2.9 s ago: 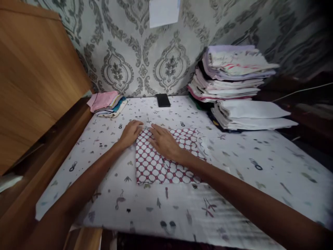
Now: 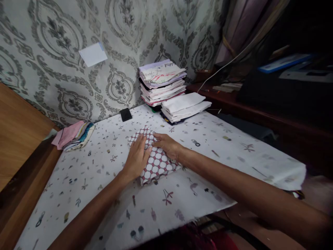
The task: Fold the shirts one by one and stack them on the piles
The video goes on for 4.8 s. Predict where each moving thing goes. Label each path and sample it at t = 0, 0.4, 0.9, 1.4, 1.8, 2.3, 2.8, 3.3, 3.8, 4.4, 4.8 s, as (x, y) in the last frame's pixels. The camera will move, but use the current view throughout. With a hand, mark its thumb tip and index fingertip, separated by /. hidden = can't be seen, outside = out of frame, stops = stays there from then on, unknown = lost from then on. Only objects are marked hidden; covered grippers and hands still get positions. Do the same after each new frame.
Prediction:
white shirt with red lattice pattern: (153, 156) (155, 157) (155, 155) (156, 159) (153, 158) (153, 157) (153, 159) (151, 158) (152, 160) (154, 155) (164, 130)
left hand: (150, 147)/(148, 136) (158, 150)/(153, 140) (158, 149)/(152, 140) (142, 144)/(144, 148) (132, 139)/(132, 141) (133, 139)/(133, 141) (130, 145)/(135, 146) (142, 192)/(149, 183) (139, 190)/(141, 186) (149, 172)/(146, 170) (154, 131)/(147, 130)
right hand: (151, 146)/(146, 138) (156, 146)/(153, 140) (165, 148)/(158, 138) (143, 138)/(141, 137) (141, 147)/(143, 136) (141, 147)/(142, 137) (141, 147)/(141, 138) (141, 148)/(142, 138) (144, 141)/(143, 135) (153, 135)/(152, 132) (179, 111)/(183, 109)

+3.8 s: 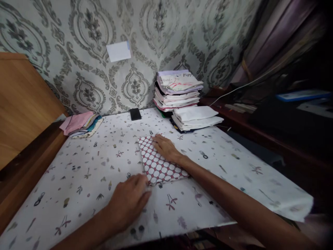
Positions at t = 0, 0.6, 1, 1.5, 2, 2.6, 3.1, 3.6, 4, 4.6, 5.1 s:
white shirt with red lattice pattern: (160, 161) (161, 157) (176, 136) (201, 108) (197, 113) (202, 113) (198, 113) stops
pink polo shirt with striped cuffs: (76, 122) (76, 122) (76, 122) (76, 122) (76, 122) (76, 122) (76, 122) (76, 122) (76, 122) (82, 113) (130, 150)
left hand: (146, 188)/(147, 184) (158, 173)/(154, 170) (170, 134)/(161, 132) (187, 102)/(185, 100) (182, 105)/(180, 103) unknown
right hand: (154, 141)/(152, 135) (163, 138)/(163, 134) (195, 119)/(199, 118) (224, 105)/(229, 104) (220, 110)/(223, 109) (185, 115)/(185, 110) (167, 138)/(163, 132) (133, 166)/(127, 159) (134, 163)/(130, 155) (135, 155)/(133, 152) (141, 149)/(142, 148)

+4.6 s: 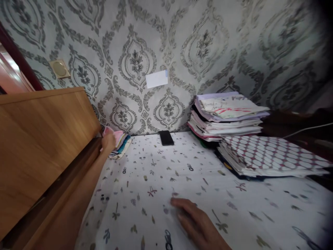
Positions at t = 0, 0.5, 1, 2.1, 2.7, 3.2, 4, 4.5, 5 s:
pink polo shirt with striped cuffs: (114, 136) (166, 196) (186, 214) (197, 245) (165, 195) (164, 193) (170, 218) stops
left hand: (116, 140)/(116, 138) outside (141, 186)/(144, 185) (150, 192)/(146, 191) (128, 162)/(126, 161) (142, 214)/(145, 204) (191, 228)/(189, 231) (222, 174)/(223, 174) (195, 156)/(199, 154)
right hand: (179, 215)/(172, 203) (192, 212)/(188, 204) outside/(231, 234) (206, 168)/(206, 169) (193, 152)/(193, 149) (217, 229)/(208, 217) (248, 210)/(247, 211) (259, 206)/(265, 206) (244, 188)/(233, 173)

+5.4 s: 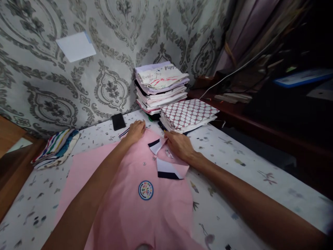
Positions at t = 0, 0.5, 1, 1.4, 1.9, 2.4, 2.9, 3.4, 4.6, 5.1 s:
pink polo shirt with striped cuffs: (130, 191) (129, 192) (129, 193) (123, 192) (117, 195) (115, 194) (113, 198) (114, 199) (114, 200) (106, 189)
left hand: (144, 128)/(145, 128) (122, 142)/(126, 139) (86, 154)/(88, 148) (94, 189)/(97, 173) (83, 201)/(90, 190) (72, 196)/(78, 189) (60, 194)/(67, 185) (47, 232)/(57, 221) unknown
right hand: (170, 138)/(165, 138) (152, 145)/(145, 142) (133, 153)/(131, 145) (124, 184)/(122, 178) outside outside outside outside outside (140, 157)/(139, 155)

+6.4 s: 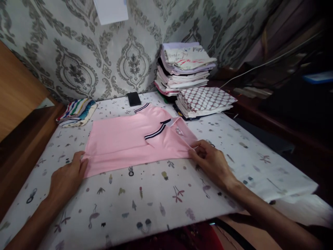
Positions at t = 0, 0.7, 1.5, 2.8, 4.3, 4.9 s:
left hand: (87, 160)/(85, 156) (100, 162)/(103, 151) (100, 121)/(104, 118) (93, 135)/(96, 138) (90, 137)/(93, 139) (90, 138)/(93, 139)
right hand: (188, 149)/(191, 150) (152, 145)/(147, 137) (142, 101)/(145, 100) (169, 130)/(169, 132) (153, 134)/(153, 136) (157, 128)/(156, 134)

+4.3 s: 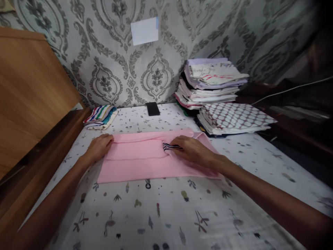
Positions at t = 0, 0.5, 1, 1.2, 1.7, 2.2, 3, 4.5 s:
pink polo shirt with striped cuffs: (156, 156) (155, 157) (155, 158) (156, 157) (159, 157) (159, 155) (159, 155) (176, 157)
left hand: (111, 141)/(113, 144) (111, 143)/(113, 143) (111, 141)/(112, 143) (111, 141)/(111, 143) (120, 142)/(121, 137) (105, 133)/(109, 132) (107, 140)/(111, 137) (156, 132)/(155, 126)
right hand: (174, 148)/(173, 150) (178, 142)/(176, 149) (183, 151)/(179, 156) (184, 151)/(182, 157) (182, 138)/(182, 138) (180, 143)/(179, 137) (128, 162)/(127, 155) (163, 173)/(165, 168)

